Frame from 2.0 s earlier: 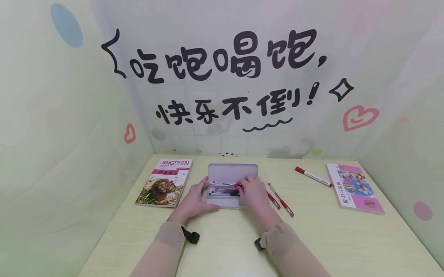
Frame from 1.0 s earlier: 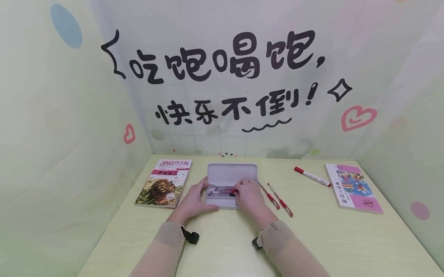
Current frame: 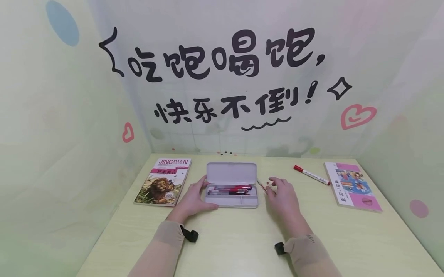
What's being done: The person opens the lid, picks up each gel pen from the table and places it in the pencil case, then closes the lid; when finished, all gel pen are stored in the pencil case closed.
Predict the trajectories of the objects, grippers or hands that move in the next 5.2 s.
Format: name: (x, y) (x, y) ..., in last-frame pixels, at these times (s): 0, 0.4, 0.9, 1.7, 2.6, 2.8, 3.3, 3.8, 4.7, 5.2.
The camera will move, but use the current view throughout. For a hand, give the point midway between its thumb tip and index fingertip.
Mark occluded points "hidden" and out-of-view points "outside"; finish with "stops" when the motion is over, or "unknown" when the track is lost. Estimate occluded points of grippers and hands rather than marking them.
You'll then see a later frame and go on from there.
red gel pen: (279, 197) (279, 197) (277, 194) (277, 189) (237, 182) (232, 183) (225, 189) (226, 190) (231, 189) (231, 189)
right hand: (270, 183) (281, 189) (282, 196) (282, 192) (245, 186) (238, 186) (230, 191) (230, 191) (266, 175) (276, 187)

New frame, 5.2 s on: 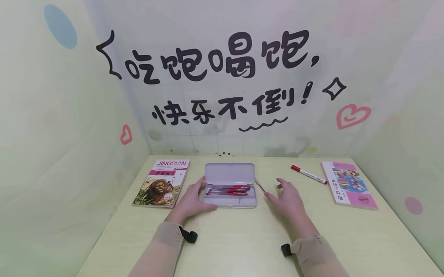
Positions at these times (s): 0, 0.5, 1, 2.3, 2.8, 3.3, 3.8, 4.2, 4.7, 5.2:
red gel pen: (264, 192) (264, 194) (267, 191) (226, 183) (224, 187) stops
right hand: (274, 187) (271, 196) (274, 198) (240, 186) (235, 190) (235, 187) (245, 165) (248, 161) (246, 168) (246, 186)

